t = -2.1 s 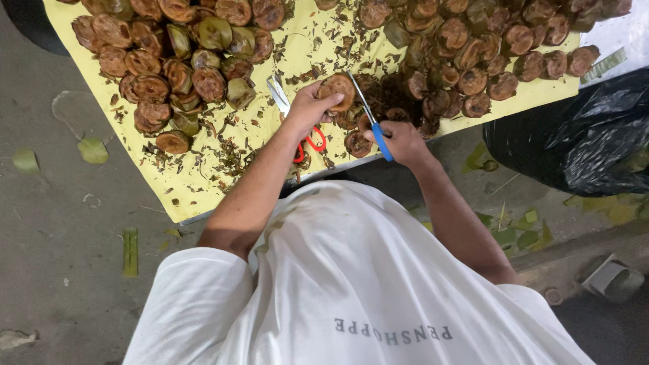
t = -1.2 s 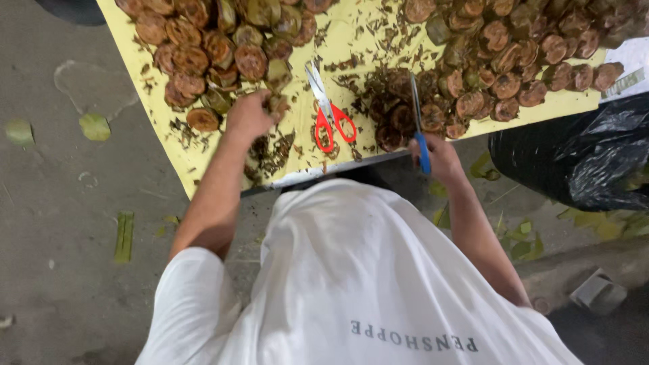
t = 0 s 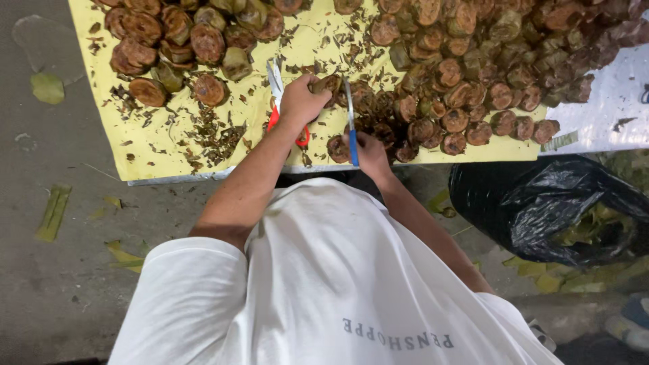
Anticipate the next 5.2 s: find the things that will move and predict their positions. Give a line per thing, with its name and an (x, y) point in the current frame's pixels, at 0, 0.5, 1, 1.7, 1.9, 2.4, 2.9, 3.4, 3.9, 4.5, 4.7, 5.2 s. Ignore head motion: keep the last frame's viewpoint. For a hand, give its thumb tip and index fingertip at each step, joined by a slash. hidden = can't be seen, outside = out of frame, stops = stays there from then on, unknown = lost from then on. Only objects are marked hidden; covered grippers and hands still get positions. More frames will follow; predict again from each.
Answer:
blue-handled scissors: (351, 126) (338, 125) (342, 123) (348, 129) (355, 136) (352, 126) (362, 127) (365, 133) (364, 136) (358, 130) (356, 128) (358, 134)
round brown leaf-wrapped cake: (327, 88) (321, 89) (328, 91) (320, 101) (320, 94) (331, 98) (336, 99) (333, 102) (327, 105) (335, 103) (337, 101) (337, 109)
left hand: (327, 94)/(319, 86) (321, 88)/(312, 94) (326, 85)/(318, 93) (313, 88)/(319, 92) (314, 92)/(315, 86) (330, 100)/(323, 83) (335, 102)/(332, 90) (331, 99)/(328, 88) (331, 98)/(325, 85) (340, 102)/(336, 87) (342, 101)/(336, 85) (343, 110)/(337, 99)
right hand: (346, 139)/(349, 148) (336, 138)/(341, 148) (333, 141)/(342, 148) (347, 138)/(352, 155) (350, 145)/(353, 156) (345, 138)/(353, 144) (357, 145)/(368, 150) (358, 152)/(370, 153) (358, 151)/(371, 161) (350, 148)/(372, 147) (348, 144)/(367, 150) (354, 146)/(368, 157)

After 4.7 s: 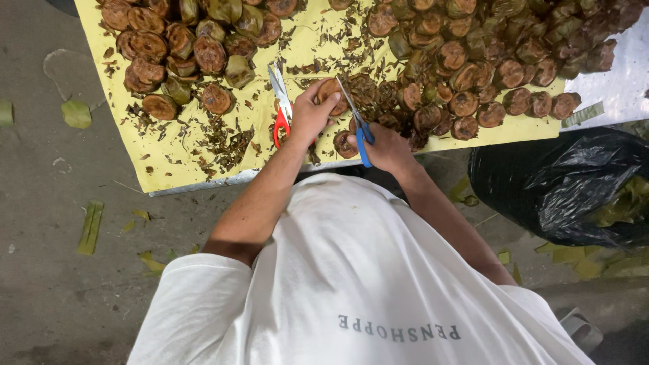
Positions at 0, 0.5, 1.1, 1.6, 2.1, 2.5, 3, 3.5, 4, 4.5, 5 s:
blue-handled scissors: (357, 121) (360, 127) (390, 136) (364, 135) (378, 112) (375, 112) (383, 121) (370, 119) (378, 124) (382, 127) (378, 121)
round brown leaf-wrapped cake: (333, 97) (334, 104) (263, 90) stops
round brown leaf-wrapped cake: (345, 144) (345, 144) (347, 141) (337, 93) (342, 81) (351, 89) (332, 88) (357, 88) (339, 91) (338, 87) (348, 90)
left hand: (338, 96)/(331, 80) (342, 104)/(335, 94) (350, 148)/(343, 129) (337, 104)/(335, 76) (340, 81)/(337, 69) (345, 92)/(345, 81) (335, 90)/(332, 77) (357, 89)/(345, 82) (340, 94)/(327, 84) (339, 92)/(325, 77) (347, 91)/(334, 79)
right hand: (350, 139)/(371, 142) (356, 140)/(372, 149) (386, 149)/(393, 163) (363, 153)/(377, 155) (366, 132)/(388, 127) (363, 127)/(387, 131) (375, 136)/(390, 142) (359, 131)/(375, 135) (368, 133)/(380, 146) (373, 139)/(381, 152) (369, 135)/(375, 150)

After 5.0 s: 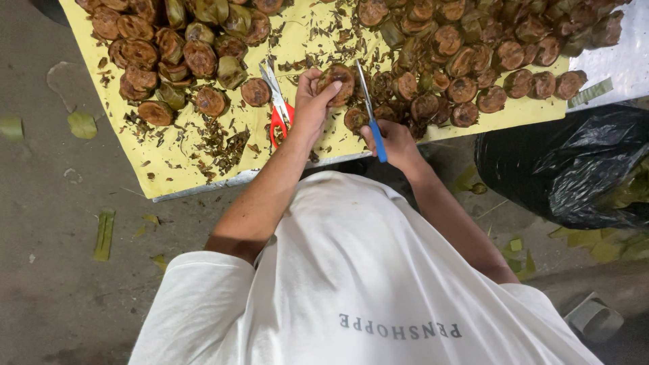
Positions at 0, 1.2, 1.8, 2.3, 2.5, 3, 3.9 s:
blue-handled scissors: (371, 115) (374, 117) (419, 131) (384, 128) (386, 117) (373, 111) (379, 113)
round brown leaf-wrapped cake: (337, 85) (337, 88) (259, 57) stops
round brown leaf-wrapped cake: hidden hidden hidden (359, 85) (348, 78) (353, 86) (337, 93)
left hand: (338, 87)/(324, 76) (321, 63)/(335, 66) (340, 125)/(327, 129) (350, 95)/(345, 88) (342, 82)/(333, 63) (345, 85)/(340, 79) (329, 93)/(327, 80)
right hand: (363, 129)/(370, 144) (367, 137)/(383, 137) (410, 145)/(414, 153) (375, 144)/(384, 149) (374, 134)/(388, 140) (363, 130)/(383, 125) (374, 128)/(388, 139)

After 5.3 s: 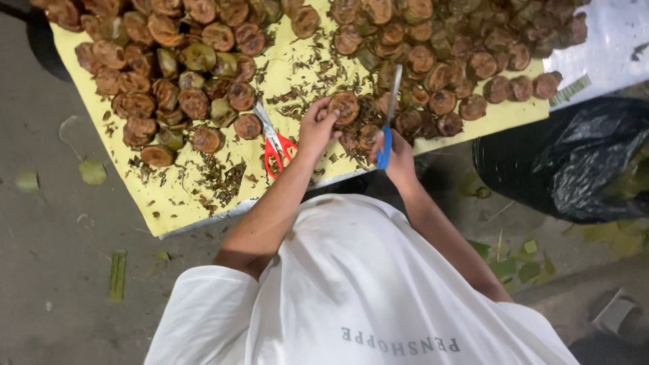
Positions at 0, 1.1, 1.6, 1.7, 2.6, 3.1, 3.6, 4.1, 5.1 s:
blue-handled scissors: (388, 123) (370, 140) (353, 132) (348, 127) (363, 124) (366, 129) (365, 124) (364, 128) (369, 136)
round brown leaf-wrapped cake: (343, 107) (211, 71) stops
round brown leaf-wrapped cake: hidden (350, 101) (330, 87) (328, 80) (342, 85) (334, 88) (337, 89) (342, 93) (335, 107)
left hand: (339, 113)/(334, 100) (358, 113)/(347, 99) (332, 99)/(324, 88) (330, 98)/(320, 88) (337, 97)/(331, 88) (330, 100)/(324, 89) (330, 101)/(320, 90) (337, 105)/(331, 93) (326, 103)/(334, 111)
right hand: (375, 136)/(374, 144) (363, 155)/(370, 165) (345, 146)/(358, 153) (345, 145)/(355, 153) (354, 140)/(360, 147) (357, 137)/(363, 153) (357, 138)/(364, 150) (356, 139)/(361, 152) (366, 151)/(377, 158)

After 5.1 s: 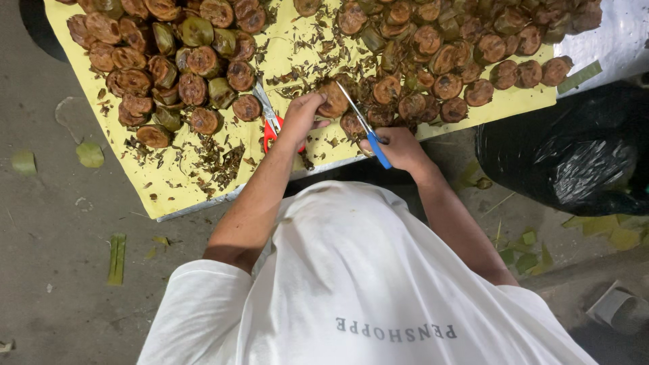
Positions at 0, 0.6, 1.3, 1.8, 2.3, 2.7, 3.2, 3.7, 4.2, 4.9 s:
blue-handled scissors: (366, 128) (367, 127) (363, 127) (365, 129) (358, 130) (374, 128) (388, 153) (392, 160) (382, 121) (358, 129)
round brown leaf-wrapped cake: (332, 98) (328, 99) (331, 103) (330, 109) (322, 122) (351, 95) (293, 113) (258, 48) stops
round brown leaf-wrapped cake: hidden hidden hidden hidden hidden hidden hidden (356, 92) (367, 76) (292, 55)
left hand: (322, 95)/(330, 103) (321, 95)/(329, 95) (332, 102)/(336, 104) (332, 110)/(334, 113) (326, 112)/(334, 113) (342, 75)/(368, 81) (293, 96)/(303, 105) (364, 99)/(350, 95) (358, 75)/(359, 77) (293, 44)/(293, 39)
right hand: (364, 144)/(375, 151) (363, 141)/(376, 151) (356, 144)/(376, 141) (360, 145)/(377, 155) (354, 147)/(362, 152) (363, 144)/(372, 149) (378, 165)/(376, 166) (382, 170)/(380, 174) (371, 140)/(378, 142) (352, 143)/(359, 148)

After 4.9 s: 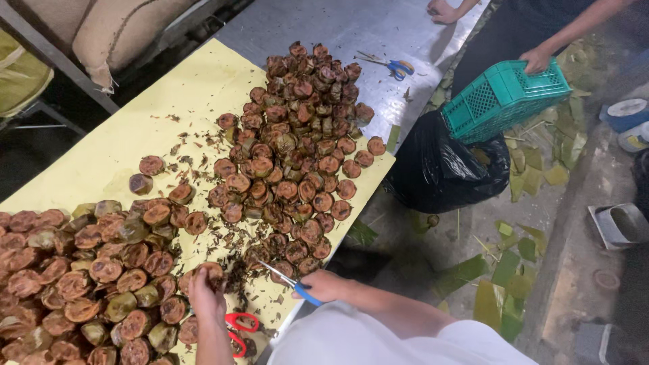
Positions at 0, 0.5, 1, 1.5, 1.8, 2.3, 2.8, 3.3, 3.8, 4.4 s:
blue-handled scissors: (290, 283) (278, 271) (270, 266) (272, 271) (286, 264) (273, 269) (270, 262) (268, 269) (279, 270) (274, 265)
round brown leaf-wrapped cake: (209, 277) (244, 259) (242, 260) (243, 268) (232, 262) (240, 261) (235, 253) (239, 263) (249, 269) (240, 275)
left hand: (204, 271)/(203, 267) (248, 265)/(238, 253) (245, 269)/(233, 254) (236, 266)/(243, 262) (228, 264)/(227, 258) (241, 255)/(237, 252) (239, 251)/(227, 251) (246, 261)/(234, 261) (250, 262)/(248, 260) (243, 272)/(241, 265)
right hand: (293, 297)/(304, 294) (277, 284)/(287, 268) (273, 283)/(285, 278) (274, 285)/(287, 284) (287, 277)/(301, 283) (272, 285)/(288, 275) (271, 282)/(285, 270) (268, 283)/(284, 284) (280, 283)/(293, 283) (278, 280)/(292, 278)

